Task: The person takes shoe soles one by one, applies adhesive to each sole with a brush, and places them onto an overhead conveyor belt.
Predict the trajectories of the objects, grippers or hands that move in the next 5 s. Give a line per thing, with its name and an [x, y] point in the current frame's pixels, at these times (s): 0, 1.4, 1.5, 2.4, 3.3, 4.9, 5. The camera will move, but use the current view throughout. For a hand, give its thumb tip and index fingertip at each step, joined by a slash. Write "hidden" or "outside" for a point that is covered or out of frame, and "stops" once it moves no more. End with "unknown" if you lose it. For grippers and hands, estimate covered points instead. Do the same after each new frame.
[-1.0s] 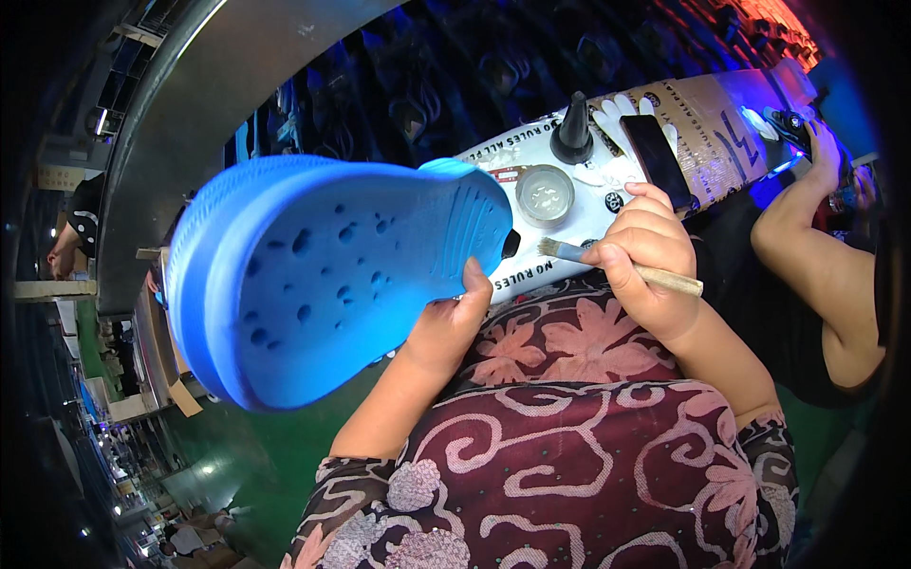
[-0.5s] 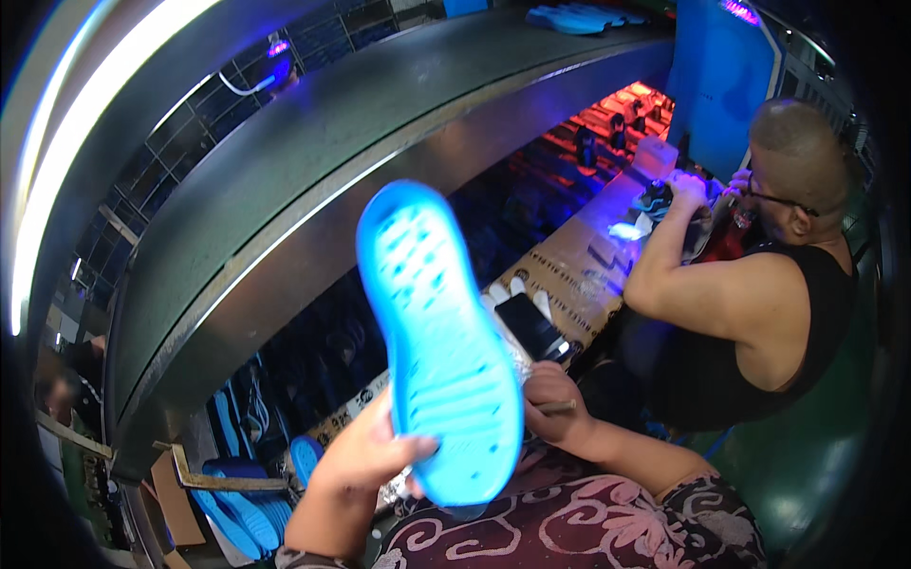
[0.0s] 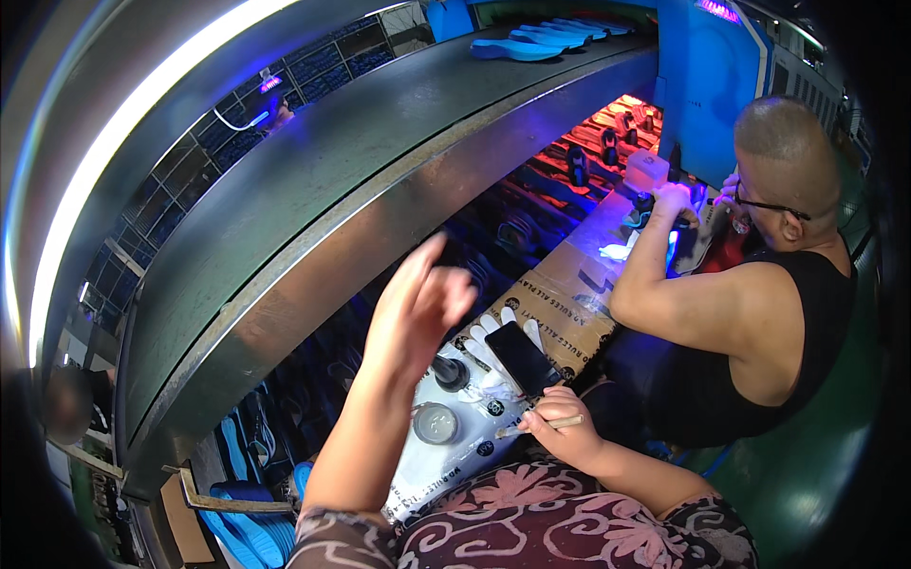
blue shoe sole: hidden [341, 508] [336, 504] [299, 446] [305, 449] [276, 450] [275, 442]
wooden-handled glue brush: [544, 425] [450, 413] [454, 411] [425, 479] [429, 478] [455, 460] [462, 459]
left hand: [418, 260]/[435, 248] [341, 533]/[349, 525] [336, 530]/[347, 519] [369, 491]/[342, 474] [374, 496]/[347, 477] [359, 494]/[322, 468] [352, 495]/[311, 465]
right hand: [527, 416]/[529, 426] [434, 413]/[445, 414] [436, 411]/[446, 413] [407, 477]/[417, 479] [411, 477]/[423, 476] [437, 468]/[447, 464] [440, 468]/[450, 464]

